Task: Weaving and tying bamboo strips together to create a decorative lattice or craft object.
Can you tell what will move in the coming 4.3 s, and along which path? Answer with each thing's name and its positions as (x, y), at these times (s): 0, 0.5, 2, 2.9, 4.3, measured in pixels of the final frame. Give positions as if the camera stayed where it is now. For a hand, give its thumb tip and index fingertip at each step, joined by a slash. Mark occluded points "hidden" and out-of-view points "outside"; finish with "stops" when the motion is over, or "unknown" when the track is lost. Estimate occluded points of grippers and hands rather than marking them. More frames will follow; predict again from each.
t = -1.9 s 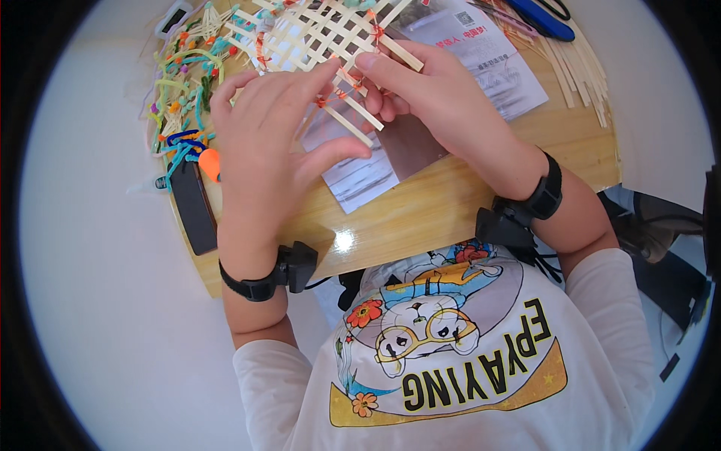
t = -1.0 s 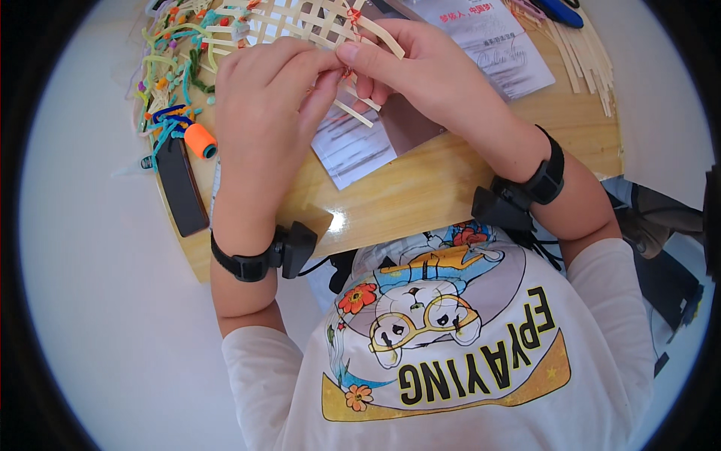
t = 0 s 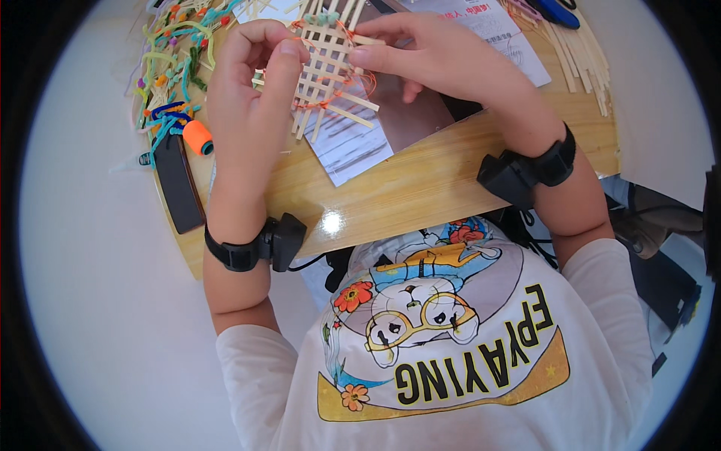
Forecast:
woven bamboo lattice: (317, 63) (317, 67) (310, 46) (309, 45) (305, 42)
orange thread: (355, 77) (333, 53) (476, 42) (494, 86) (476, 90)
left hand: (294, 44)/(289, 39) (316, 57)/(311, 47) (330, 85)/(324, 76) (335, 80)/(330, 73) (339, 73)/(326, 73)
right hand: (354, 53)/(362, 55) (336, 75)/(331, 69) (613, 27)/(578, 1) unknown

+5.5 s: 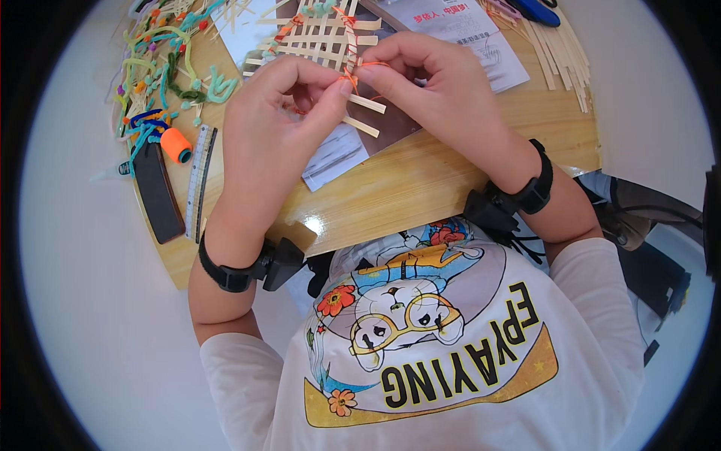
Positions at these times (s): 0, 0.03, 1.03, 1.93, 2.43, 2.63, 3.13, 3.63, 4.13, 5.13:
woven bamboo lattice: hidden hidden (312, 50) (321, 52) (311, 47) (309, 45) (310, 45) (315, 45) (306, 34) (308, 22)
orange thread: (370, 65) (370, 65) (358, 72) (357, 86) (370, 64) (376, 63) (387, 71) (368, 70) (361, 92) (377, 44)
right hand: (364, 76)/(362, 70) (364, 76)/(362, 71) (364, 80)/(361, 71) (362, 81)/(364, 73) (360, 82)/(353, 82) (358, 86)/(354, 81) (362, 90)/(361, 74) (356, 82)/(352, 81) (357, 108)/(354, 110) (405, 32)/(391, 39)

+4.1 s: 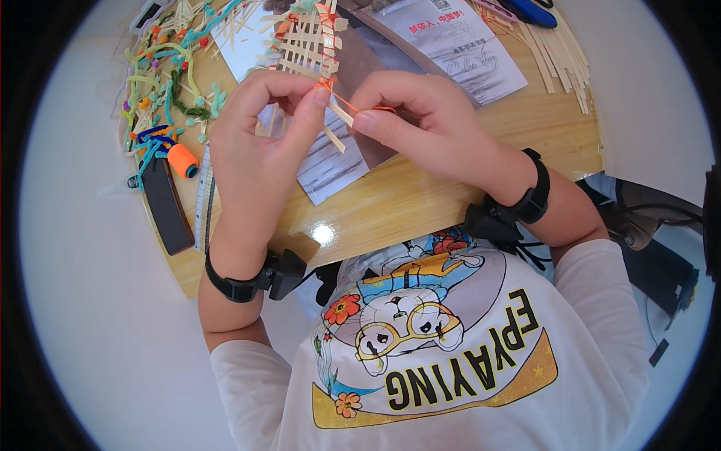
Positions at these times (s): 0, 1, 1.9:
woven bamboo lattice: (302, 53) (303, 41) (316, 76)
orange thread: (358, 108) (372, 59) (450, 79)
left hand: (321, 98)/(310, 93) (297, 86)/(291, 81) (330, 119)/(320, 114)
right hand: (355, 125)/(352, 127) (399, 46)/(385, 53) (589, 14)/outside

